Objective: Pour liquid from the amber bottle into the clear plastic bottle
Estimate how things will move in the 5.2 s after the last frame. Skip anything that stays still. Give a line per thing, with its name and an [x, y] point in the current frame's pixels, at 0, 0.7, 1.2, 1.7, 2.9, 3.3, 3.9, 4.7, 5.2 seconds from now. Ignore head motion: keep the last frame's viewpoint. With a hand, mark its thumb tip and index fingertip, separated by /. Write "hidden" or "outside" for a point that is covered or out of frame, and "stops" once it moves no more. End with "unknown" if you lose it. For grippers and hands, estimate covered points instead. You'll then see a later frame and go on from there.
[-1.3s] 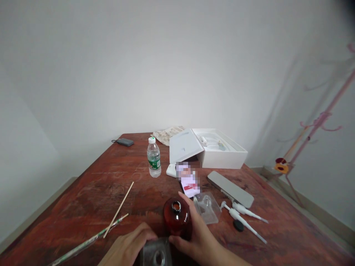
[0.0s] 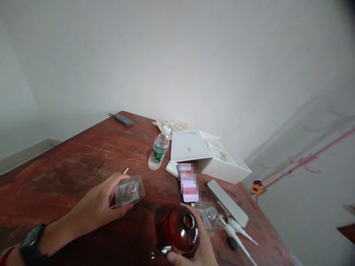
clear square plastic bottle: [129, 192] [133, 201] [136, 219] [137, 225] [140, 228] stops
left hand: [131, 203]/[130, 181] [139, 217]/[136, 190] [137, 255]/[140, 203] outside/[141, 207] [92, 153]/[119, 169] unknown
right hand: [171, 260]/[177, 209] [169, 250]/[178, 207] [170, 252]/[178, 208] [170, 254]/[177, 208] [170, 254]/[177, 207] [170, 252]/[178, 208] [169, 253]/[177, 208] [169, 255]/[176, 208] [167, 258]/[175, 208]

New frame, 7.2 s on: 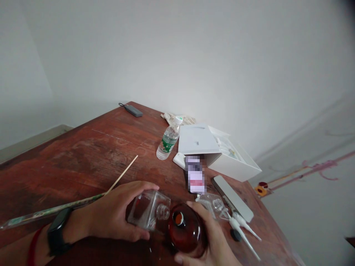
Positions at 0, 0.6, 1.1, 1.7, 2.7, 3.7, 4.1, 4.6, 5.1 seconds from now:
left hand: [147, 243]/[158, 190] [146, 241]/[156, 191] [145, 247]/[158, 198] stops
right hand: [177, 261]/[183, 208] [178, 254]/[178, 204] [183, 263]/[178, 209] outside/[178, 208] [186, 261]/[178, 202] stops

